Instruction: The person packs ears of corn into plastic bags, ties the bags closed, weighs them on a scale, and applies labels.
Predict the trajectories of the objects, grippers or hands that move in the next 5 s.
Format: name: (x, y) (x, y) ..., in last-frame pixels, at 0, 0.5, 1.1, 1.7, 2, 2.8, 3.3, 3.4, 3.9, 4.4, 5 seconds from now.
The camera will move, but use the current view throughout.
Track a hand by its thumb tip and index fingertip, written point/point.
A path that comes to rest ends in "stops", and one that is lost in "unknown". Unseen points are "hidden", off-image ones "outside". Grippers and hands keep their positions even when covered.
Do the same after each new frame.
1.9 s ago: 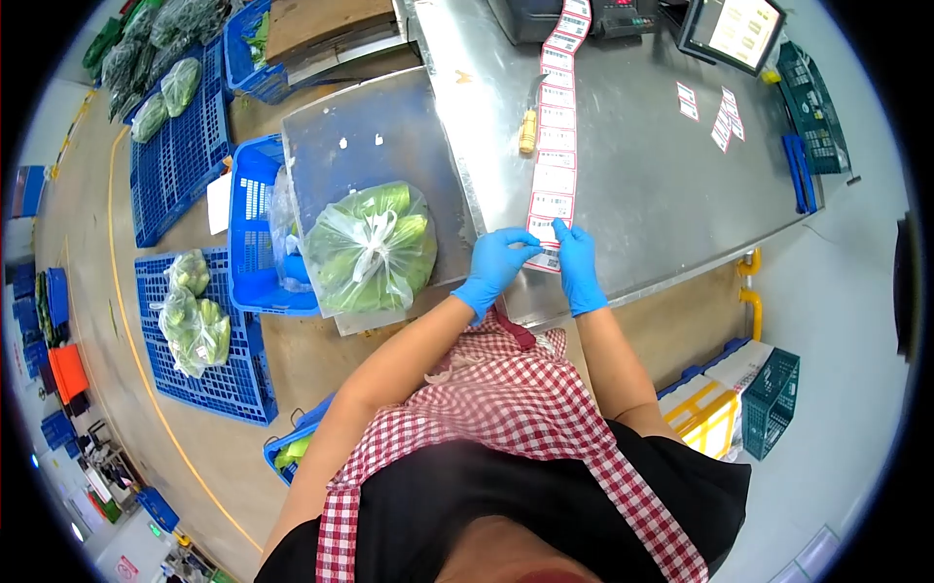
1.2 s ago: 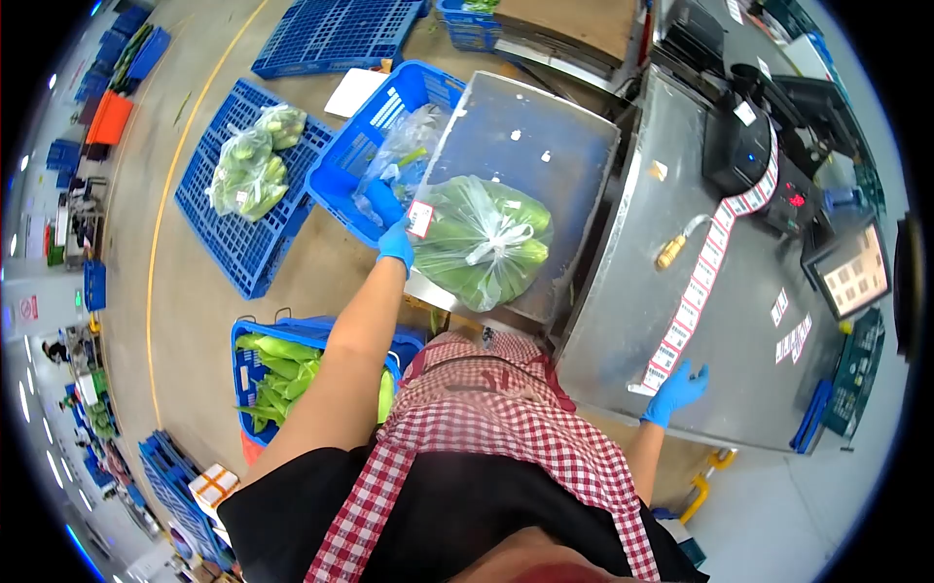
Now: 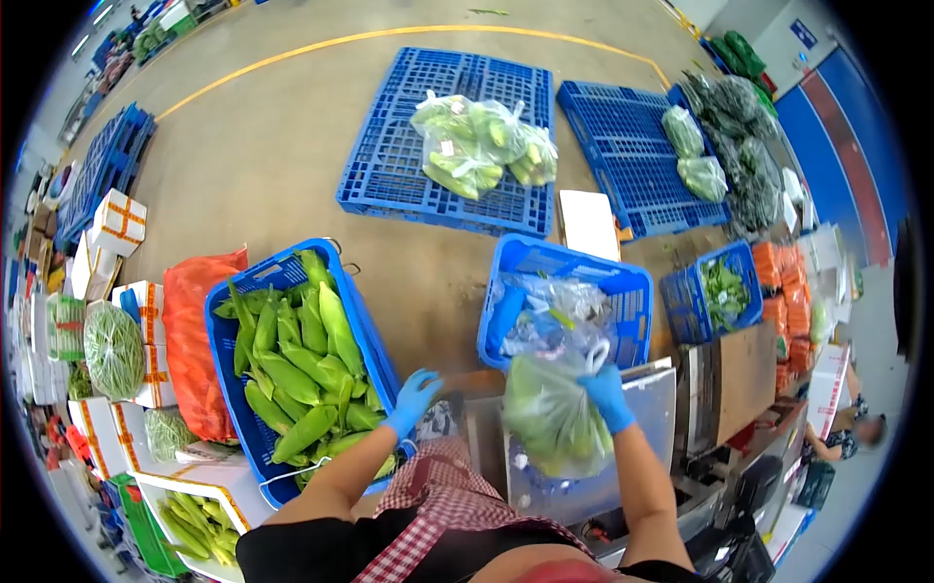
large tied plastic bag of corn: (558, 414) (458, 153) (449, 163) stops
small clear plastic bag: hidden hidden hidden hidden hidden outside outside outside outside (284, 530) (278, 513)
left hand: (442, 386)/(439, 379) (443, 420)/(445, 416) (446, 534)/(445, 530) (479, 554)/(476, 550) (434, 539)/(430, 536) outside outside outside outside (263, 559)/(267, 559) (254, 553)/(248, 544)
right hand: (579, 380)/(584, 371) (462, 285)/(460, 266) outside outside outside outside outside outside outside (307, 511)/(300, 508) (275, 466)/(273, 458)

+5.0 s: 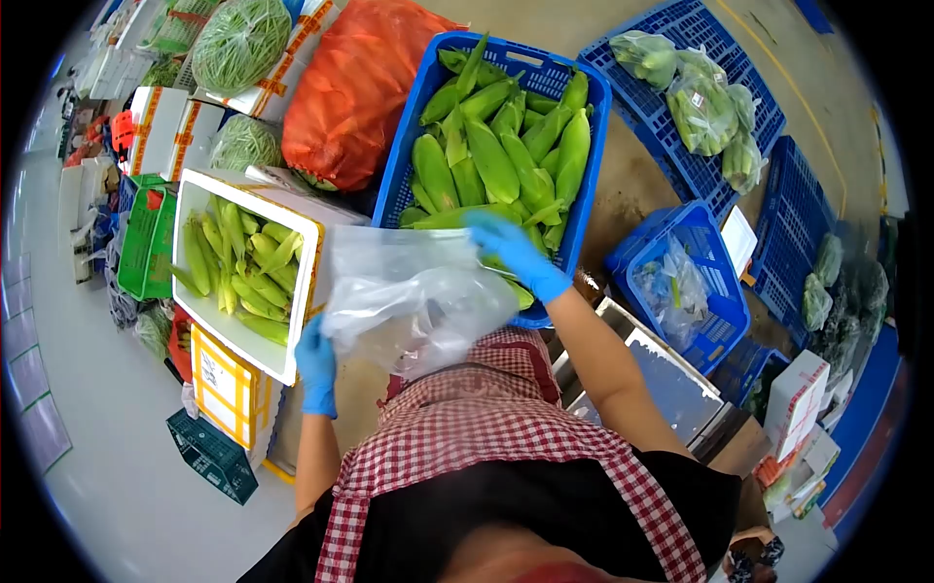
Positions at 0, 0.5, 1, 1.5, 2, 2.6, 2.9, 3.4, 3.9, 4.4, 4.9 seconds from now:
small clear plastic bag: (416, 299) (377, 304) (441, 287) (421, 285) (408, 276) (424, 303) (544, 383) (638, 472) (636, 464) (634, 470) (657, 471)
green ear of corn: (455, 220) (472, 221) (459, 269) (435, 258) (401, 260) hidden hidden hidden hidden hidden hidden
green ear of corn: (433, 172) (433, 172) (433, 172) (429, 169) (428, 163) (441, 295) hidden hidden hidden hidden hidden
left hand: (323, 332)/(322, 315) (276, 320)/(280, 304) (358, 279)/(371, 272) (345, 304)/(348, 293) (325, 313)/(346, 312) (339, 373)/(388, 329) (496, 510)/(561, 436) (672, 471)/(679, 462) (651, 427)/(655, 421) (656, 469)/(658, 458) (652, 510)/(664, 512)
right hand: (476, 244)/(470, 233) (473, 218)/(477, 202) (457, 286)/(443, 253) (424, 175)/(447, 148) (429, 164)/(422, 166) (454, 317)/(452, 282) (593, 425)/(597, 423) (599, 521)/(597, 518) (604, 524)/(622, 535) (604, 518)/(599, 510) (657, 514)/(661, 507)

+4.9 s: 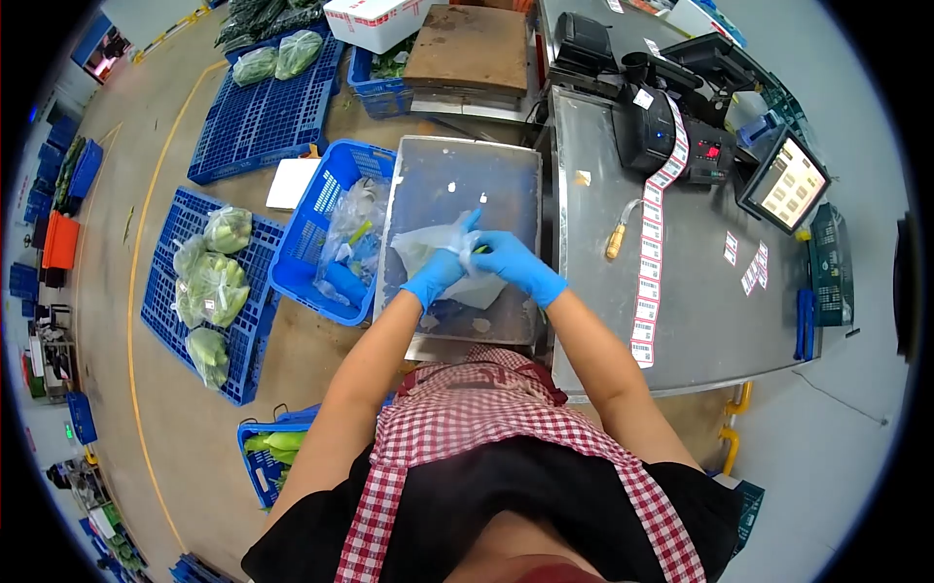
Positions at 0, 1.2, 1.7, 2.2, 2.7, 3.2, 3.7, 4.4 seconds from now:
long strip of red-and-white labels: (652, 233) (652, 233) (652, 233) (652, 233) (652, 269) (648, 259) (651, 242) (642, 230)
small clear plastic bag: (445, 267) (448, 276) (444, 276) (453, 285) stops
red-and-white barcode label: (642, 351) (642, 351) (642, 351) (642, 351) (642, 351) (621, 336) (618, 333) (603, 340)
left hand: (481, 257)/(483, 221) (425, 257)/(433, 238) (452, 279)/(452, 281) (441, 313)/(443, 292) (596, 347)/(593, 333) (618, 350)/(612, 347) (609, 350)/(599, 350) (597, 352)/(595, 348)
right hand: (474, 260)/(467, 250) (506, 249)/(497, 245) (494, 250)/(492, 250) (504, 264)/(505, 241) (644, 353)/(645, 359) (634, 339)/(637, 336) (624, 337)/(626, 331) (624, 319)/(622, 313)

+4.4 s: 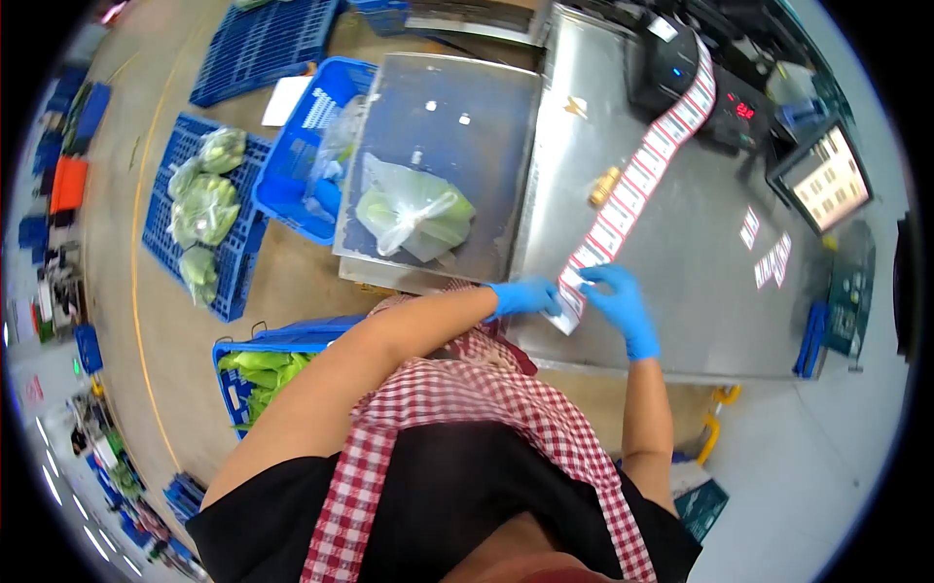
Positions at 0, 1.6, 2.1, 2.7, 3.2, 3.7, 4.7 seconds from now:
small clear plastic bag: (413, 211) (388, 216) (172, 211) hidden hidden hidden hidden
red-and-white barcode label: (568, 302) (387, 216) hidden hidden hidden hidden hidden
left hand: (557, 314)/(558, 309) (299, 305)/(303, 304) (277, 340)/(285, 337) (347, 379)/(351, 382) (336, 348)/(340, 352) (388, 383)/(387, 386) (620, 423)/(609, 418)
right hand: (592, 283)/(592, 274) (392, 223)/(397, 213) (151, 180)/(151, 179) (356, 262)/(353, 261) (577, 412)/(563, 405) (603, 453)/(598, 455) (660, 392)/(662, 391)

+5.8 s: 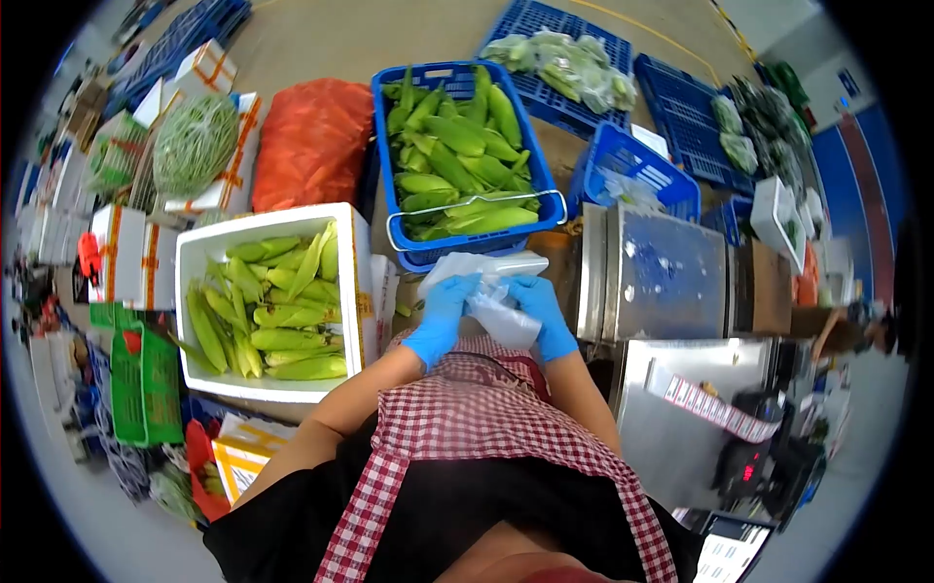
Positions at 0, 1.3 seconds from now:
clear plastic bag: (489, 291) (483, 133)
left hand: (475, 277)/(478, 282) (428, 138)/(436, 143)
right hand: (509, 280)/(502, 284) (460, 138)/(464, 117)

